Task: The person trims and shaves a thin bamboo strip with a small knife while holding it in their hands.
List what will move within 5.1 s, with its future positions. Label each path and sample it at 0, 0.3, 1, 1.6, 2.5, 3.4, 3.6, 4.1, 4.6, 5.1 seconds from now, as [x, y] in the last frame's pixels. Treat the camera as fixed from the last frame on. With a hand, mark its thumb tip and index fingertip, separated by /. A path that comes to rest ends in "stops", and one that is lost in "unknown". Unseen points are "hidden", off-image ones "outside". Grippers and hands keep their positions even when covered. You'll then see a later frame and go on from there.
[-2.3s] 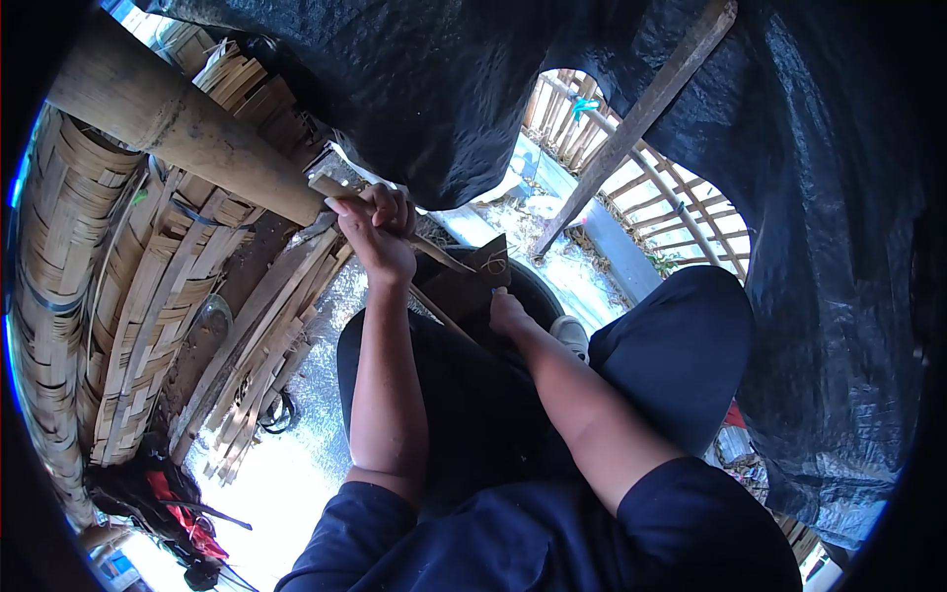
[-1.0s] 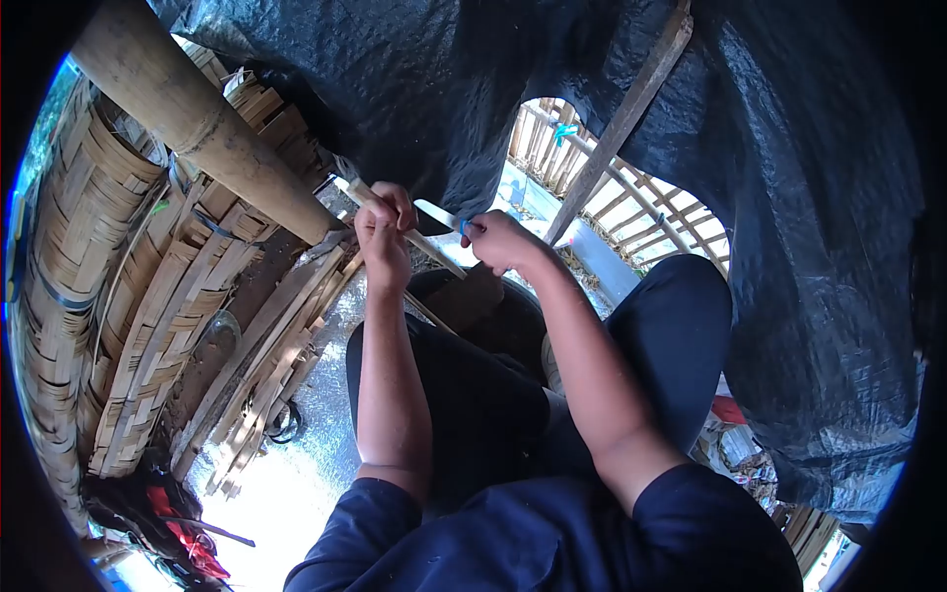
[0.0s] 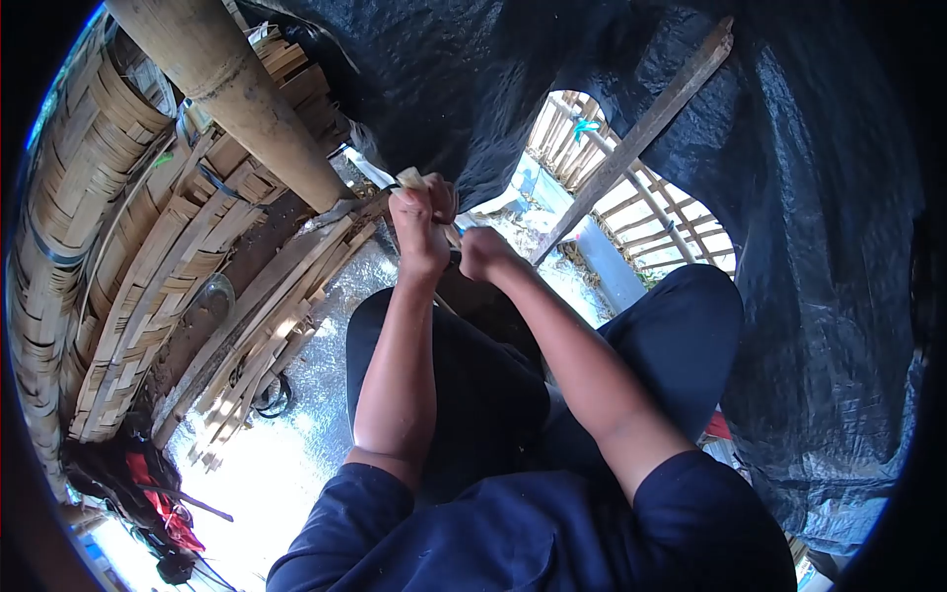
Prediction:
thin bamboo strip: [441, 222] [423, 214] [408, 222] [413, 217] [399, 222] stops
small knife with blue handle: [457, 231] [454, 226] [416, 231] [423, 239] [445, 251] [408, 239] [424, 242] [435, 247] [448, 253] [426, 245]
left hand: [398, 192]/[424, 211] [363, 184]/[397, 201] [315, 196]/[358, 210] [309, 191]/[356, 205] [286, 201]/[334, 211] [285, 196]/[331, 209] [277, 198]/[323, 210] [295, 190]/[344, 199] [291, 190]/[338, 198] [289, 193]/[335, 204]
right hand: [471, 257]/[472, 255] [469, 245]/[479, 255] [436, 257]/[435, 253] [435, 264]/[436, 258] [442, 265]/[440, 265] [419, 254]/[418, 240] [430, 249]/[433, 237] [439, 262]/[442, 249] [445, 264]/[449, 249] [436, 264]/[438, 254]

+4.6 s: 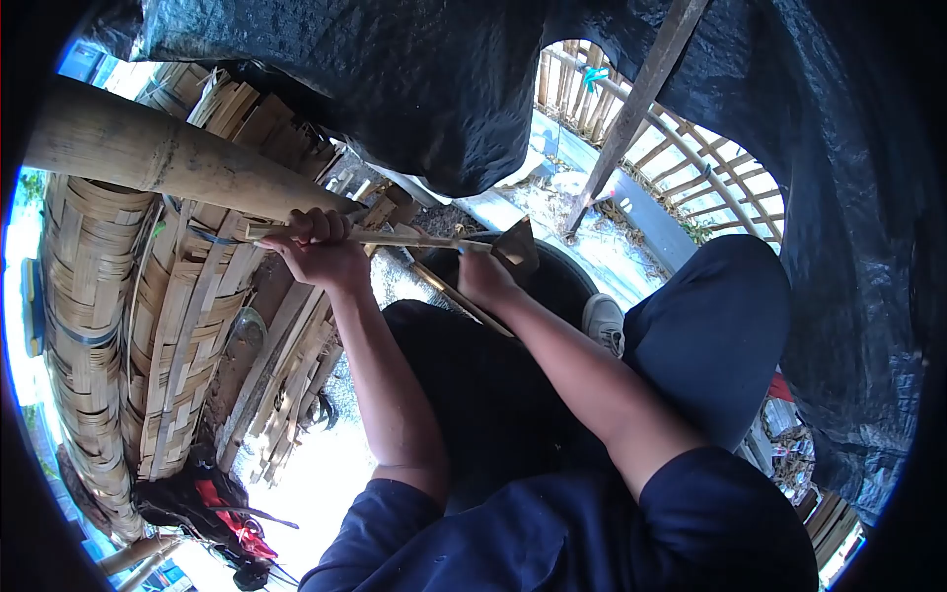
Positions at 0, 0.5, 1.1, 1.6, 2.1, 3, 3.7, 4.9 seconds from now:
small knife with blue handle: [460, 247] [431, 247] [414, 242] [453, 250] [469, 248] [478, 252] [430, 241] [466, 253]
right hand: [459, 260]/[461, 243] [444, 265]/[446, 253] [429, 256]/[436, 250] [454, 262]/[458, 255] [468, 264]/[468, 258] [475, 266]/[481, 259] [434, 253]/[437, 247] [464, 260]/[469, 256]

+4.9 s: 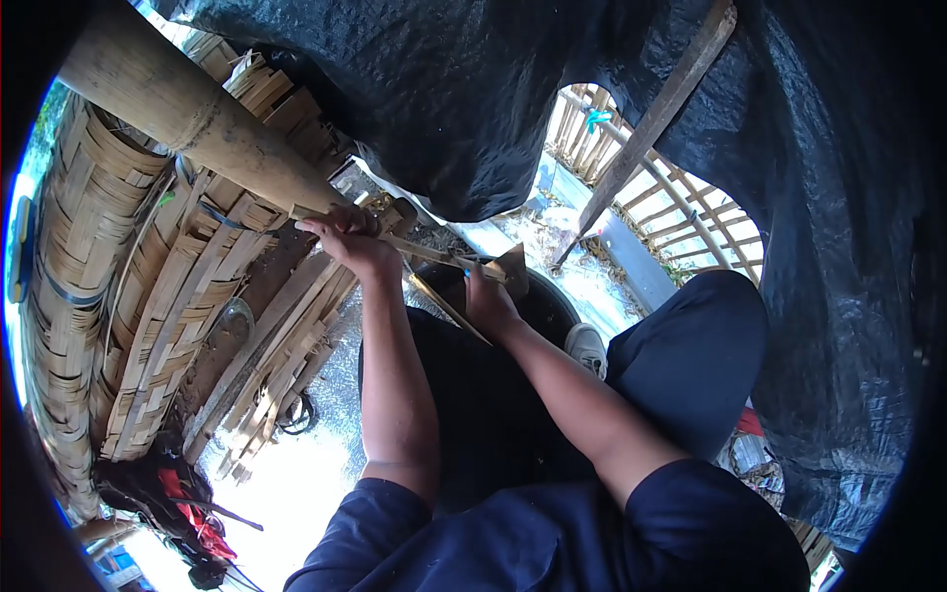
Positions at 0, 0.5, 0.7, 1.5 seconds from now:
thin bamboo strip: [397, 243] [407, 240] [421, 242] [406, 244]
small knife with blue handle: [466, 269] [451, 258] [484, 272] [486, 269]
left hand: [297, 228]/[344, 224] [318, 216]/[367, 224] [335, 213]/[383, 223] [317, 217]/[369, 224]
right hand: [464, 276]/[468, 273] [452, 270]/[458, 264] [484, 278]/[487, 271] [489, 288]/[494, 285]

